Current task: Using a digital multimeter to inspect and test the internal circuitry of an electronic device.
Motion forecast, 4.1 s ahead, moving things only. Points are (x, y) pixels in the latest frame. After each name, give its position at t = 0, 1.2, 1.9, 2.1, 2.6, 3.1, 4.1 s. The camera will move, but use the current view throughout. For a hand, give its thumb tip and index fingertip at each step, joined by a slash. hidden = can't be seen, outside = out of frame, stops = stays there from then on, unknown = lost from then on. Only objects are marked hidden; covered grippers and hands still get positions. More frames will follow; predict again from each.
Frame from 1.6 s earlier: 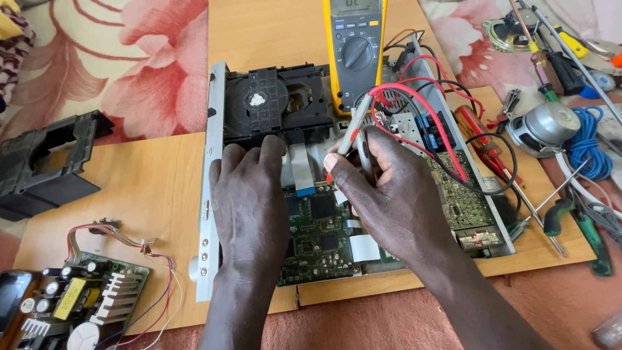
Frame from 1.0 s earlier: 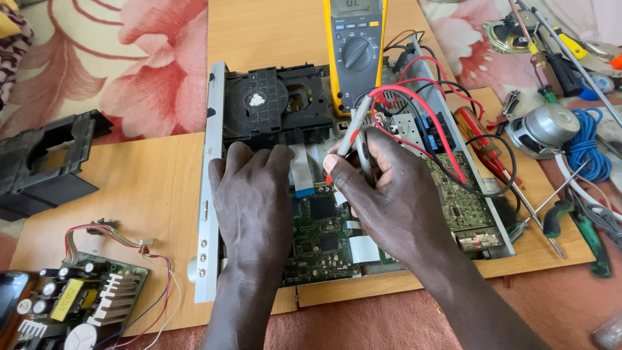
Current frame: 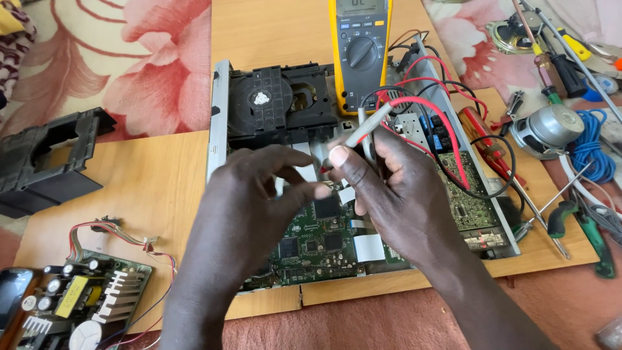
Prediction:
grey test probe with red lead: (363, 130) (262, 157) (232, 138) (232, 124) (399, 120) (515, 110) hidden
grey test probe with black lead: (369, 154) (361, 153) (440, 109) (427, 111) (361, 179) hidden hidden
left hand: (326, 188)/(317, 166) (283, 159)/(267, 180) (259, 144)/(243, 163) (270, 149)/(240, 184) (357, 204)/(334, 179) (226, 160)/(211, 153) (224, 159)/(234, 181)
right hand: (338, 155)/(332, 158) (335, 166)/(340, 161) (407, 128)/(398, 141) (411, 131)/(392, 148) (377, 145)/(375, 159) (487, 116)/(510, 111) (455, 137)/(462, 140)

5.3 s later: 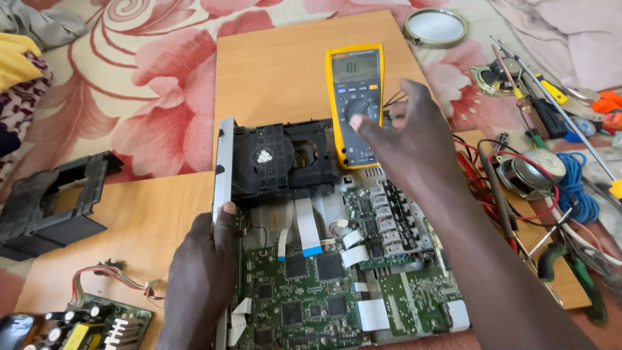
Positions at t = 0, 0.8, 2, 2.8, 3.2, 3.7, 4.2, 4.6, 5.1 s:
yellow digital multimeter: (357, 106) (353, 104) (371, 104) (371, 104) (373, 103) (370, 103) (370, 104) (367, 105) (367, 109)
left hand: (227, 202)/(232, 242) (227, 204)/(230, 242) (299, 229)/(279, 202) (180, 201)/(199, 205) (193, 187)/(237, 208) (216, 194)/(234, 196) (215, 191)/(237, 195) (215, 195)/(232, 197) (220, 176)/(242, 180)
right hand: (357, 121)/(402, 87) (351, 106)/(359, 89) (371, 105)/(375, 89) (371, 102)/(375, 91) (373, 102)/(377, 94) (369, 103)/(372, 97) (371, 103)/(372, 96) (369, 105)/(369, 96) (368, 109)/(369, 100)

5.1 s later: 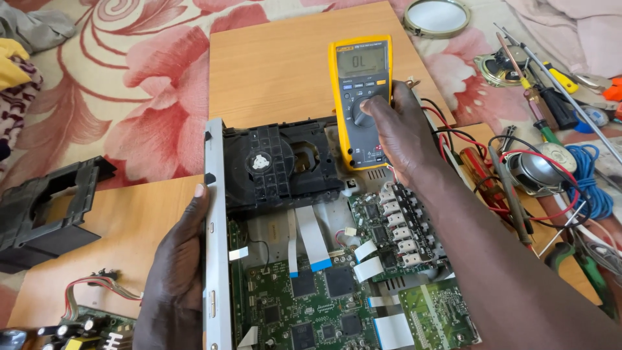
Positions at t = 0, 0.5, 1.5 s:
left hand: (203, 187)/(230, 188) (202, 182)/(231, 183) (207, 180)/(239, 180)

